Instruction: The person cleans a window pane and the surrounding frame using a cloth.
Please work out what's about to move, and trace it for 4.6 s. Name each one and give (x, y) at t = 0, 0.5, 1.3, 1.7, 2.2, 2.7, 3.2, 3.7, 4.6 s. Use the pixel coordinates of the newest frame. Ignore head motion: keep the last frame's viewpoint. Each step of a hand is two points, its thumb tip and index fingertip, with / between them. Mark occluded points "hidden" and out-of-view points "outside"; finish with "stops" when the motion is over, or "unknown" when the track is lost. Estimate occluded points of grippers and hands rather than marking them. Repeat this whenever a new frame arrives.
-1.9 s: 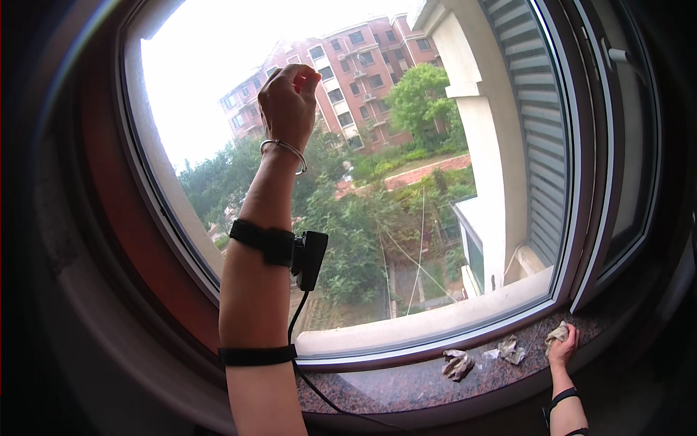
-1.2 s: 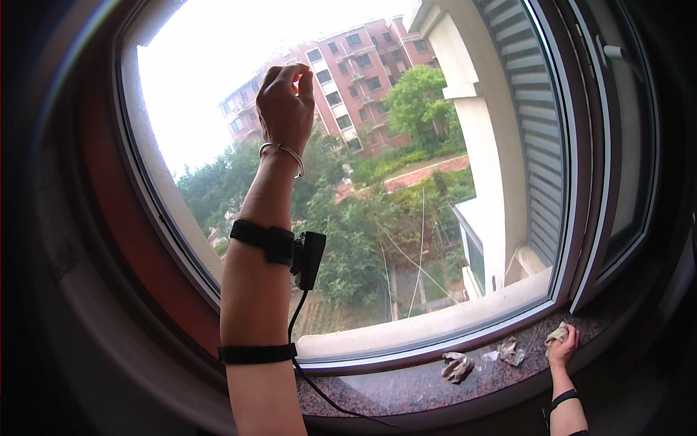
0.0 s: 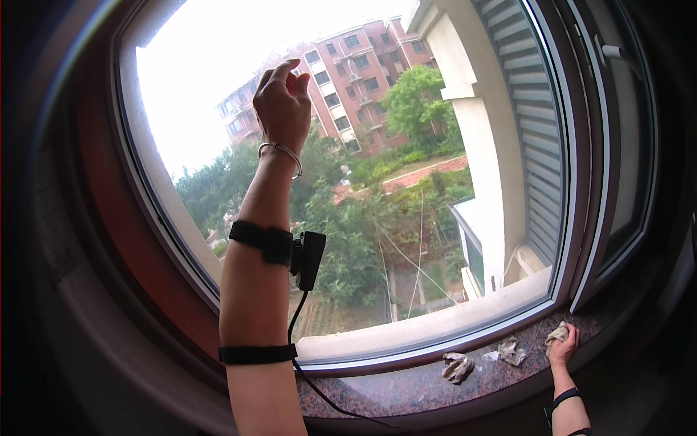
left hand: (303, 74)/(299, 66) (303, 73)/(296, 66) (350, 118)/(352, 93) (359, 121)/(351, 107) (360, 121)/(353, 107) (359, 120)/(351, 107) (354, 107)/(347, 98) (354, 129)/(353, 127) (332, 109)/(334, 96)

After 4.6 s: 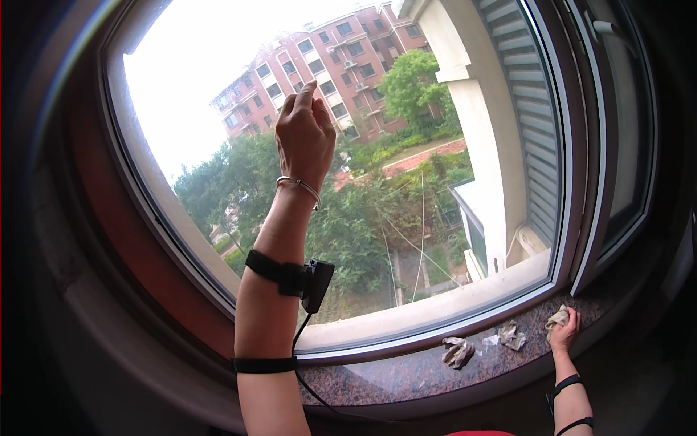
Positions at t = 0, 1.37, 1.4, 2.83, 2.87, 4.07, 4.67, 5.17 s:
left hand: (316, 98)/(317, 85) (320, 103)/(320, 91) (320, 102)/(320, 91) (322, 100)/(317, 81) (322, 101)/(317, 83) (318, 94)/(310, 90) (331, 101)/(325, 99) (342, 97)/(337, 100)

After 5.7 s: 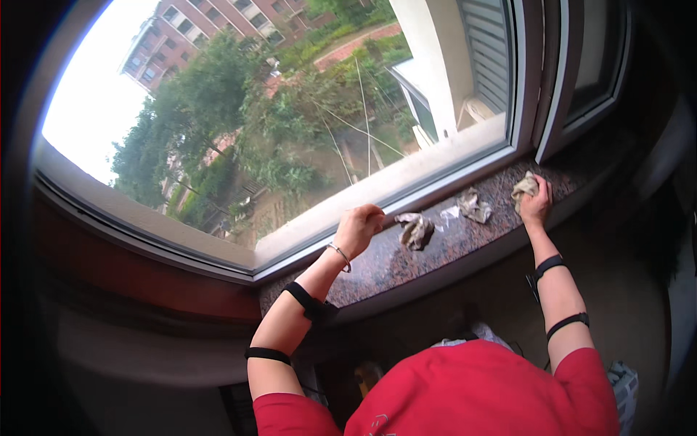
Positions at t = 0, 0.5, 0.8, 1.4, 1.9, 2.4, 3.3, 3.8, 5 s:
crumpled beige cloth: (525, 189) (527, 193) (527, 193) (526, 195) outside outside (207, 15) (203, 0) (448, 105)
left hand: (378, 215)/(381, 216) (391, 233)/(390, 233) (389, 235)/(389, 235) (399, 236)/(395, 230) (352, 253)/(347, 257) (353, 256)/(349, 260) (354, 256)/(350, 260) (357, 255)/(352, 259) (188, 5)/outside
right hand: (529, 188)/(533, 175) (532, 188)/(535, 178) (531, 189)/(534, 178) (532, 191)/(535, 180) outside (192, 9)/(163, 6) (205, 30)/(182, 24) (206, 11)/(178, 10) (444, 110)/(442, 82)

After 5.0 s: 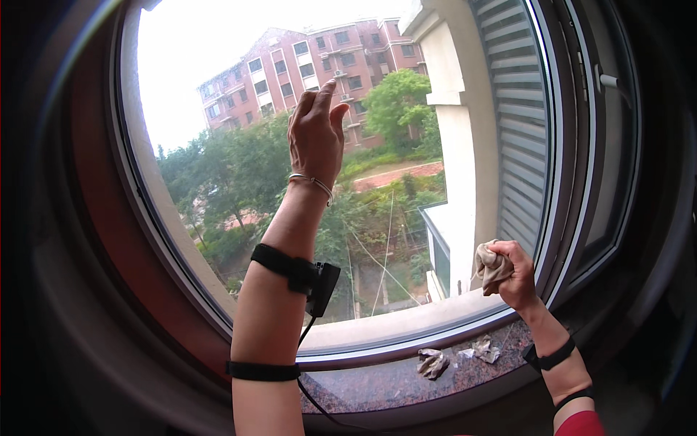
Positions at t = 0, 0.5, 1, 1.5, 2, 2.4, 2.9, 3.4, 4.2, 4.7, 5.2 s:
crumpled beige cloth: (492, 267) (497, 280) (504, 285) (517, 295) (516, 304) (516, 315) (516, 313) (518, 314) (524, 315) (515, 276) (331, 5)
left hand: (343, 106)/(338, 89) (344, 104)/(335, 89) (343, 101)/(332, 89) (330, 86)/(327, 88) (379, 167)/(375, 168) (361, 112)/(356, 95) (365, 111)/(363, 103) (365, 112)/(364, 107) (366, 115)/(364, 108) (400, 224)/(396, 223) (344, 322)/(339, 322)
right hand: (487, 270)/(493, 250) (494, 279)/(499, 266) (503, 280)/(505, 270) (515, 291)/(519, 281) (516, 300)/(517, 291) (518, 310)/(518, 302) (520, 309)/(519, 301) (522, 309)/(521, 301) (526, 306)/(528, 302) (521, 273)/(517, 258) (317, 15)/outside

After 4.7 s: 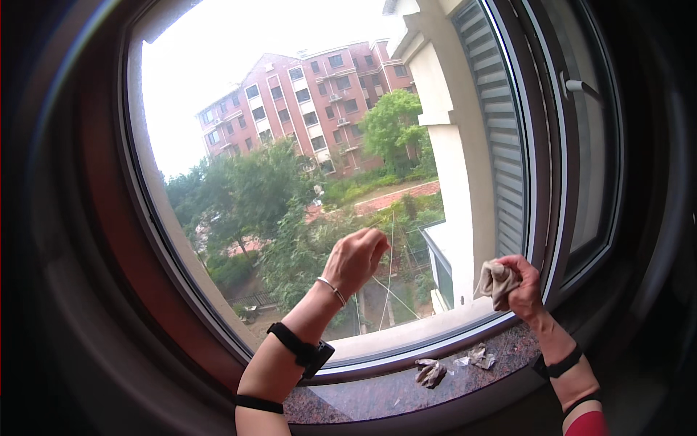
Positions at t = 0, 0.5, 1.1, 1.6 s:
crumpled beige cloth: (498, 282) (312, 50) (425, 307) (383, 136)
left hand: (385, 242)/(382, 241) (342, 334)/(338, 334) (357, 348)/(352, 348) (374, 354)/(371, 354)
right hand: (503, 279)/(498, 265) (301, 60)/(292, 43) (431, 314)/(421, 314) (399, 149)/(376, 138)

